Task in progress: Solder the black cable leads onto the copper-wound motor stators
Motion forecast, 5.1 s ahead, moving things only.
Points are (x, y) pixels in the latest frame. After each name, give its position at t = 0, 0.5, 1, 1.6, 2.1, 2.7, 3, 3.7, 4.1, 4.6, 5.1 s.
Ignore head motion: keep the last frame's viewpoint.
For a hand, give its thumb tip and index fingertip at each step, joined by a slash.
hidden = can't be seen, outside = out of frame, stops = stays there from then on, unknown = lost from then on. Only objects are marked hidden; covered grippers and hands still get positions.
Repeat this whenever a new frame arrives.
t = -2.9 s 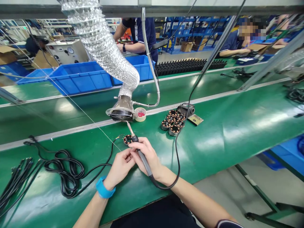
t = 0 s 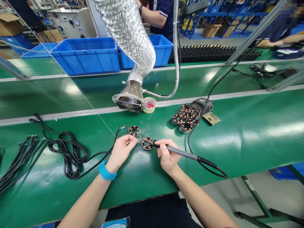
gray soldering iron: hidden (174, 151) (163, 149) (149, 147) (150, 148) (156, 149) (178, 156) (175, 156) (178, 156) (170, 155) (151, 149)

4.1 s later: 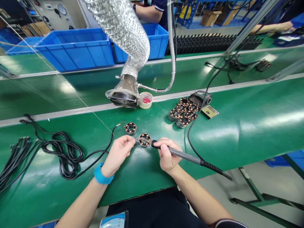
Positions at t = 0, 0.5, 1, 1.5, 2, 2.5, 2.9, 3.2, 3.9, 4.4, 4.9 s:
gray soldering iron: (175, 152) (166, 151) (147, 146) (150, 148) (150, 148) (153, 146) (155, 147) (177, 157) (174, 158) (178, 156) (168, 150)
right hand: (162, 145)/(153, 145) (153, 142)/(147, 139) (140, 143)/(136, 133) (143, 144)/(138, 136) (144, 145)/(140, 136) (145, 143)/(144, 134) (144, 143)/(146, 133) (162, 147)/(155, 146) (161, 148)/(154, 150) (165, 147)/(156, 147) (158, 142)/(153, 136)

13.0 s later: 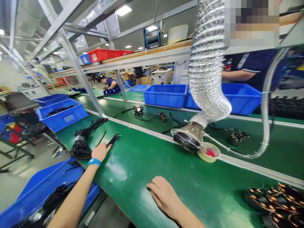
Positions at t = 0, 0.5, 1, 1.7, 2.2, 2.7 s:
bundle of black cables: (82, 142) (82, 142) (99, 160) (152, 189) (161, 193) (175, 173)
clear plastic wrap strip: (79, 138) (79, 138) (93, 153) (146, 184) (152, 180) (168, 164)
left hand: (111, 145)/(105, 149) (111, 147)/(103, 148) (136, 159)/(131, 162) outside (148, 189)/(151, 177) (172, 156)/(172, 158)
right hand: (152, 189)/(148, 189) (175, 210)/(169, 211) (169, 203)/(166, 190) outside (272, 225)/outside (238, 209)/(237, 221)

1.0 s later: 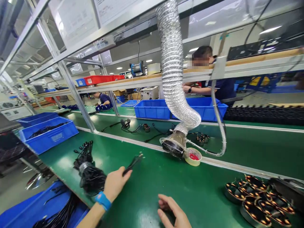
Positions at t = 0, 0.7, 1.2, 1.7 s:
bundle of black cables: (91, 176) (143, 192) (151, 195) (164, 177)
clear plastic wrap strip: (85, 167) (137, 186) (143, 183) (156, 168)
left hand: (129, 170)/(124, 175) outside (141, 197)/(143, 184) (161, 162)/(161, 165)
right hand: (161, 209)/(157, 196) (249, 221)/outside (236, 206)/outside (217, 201)/(219, 215)

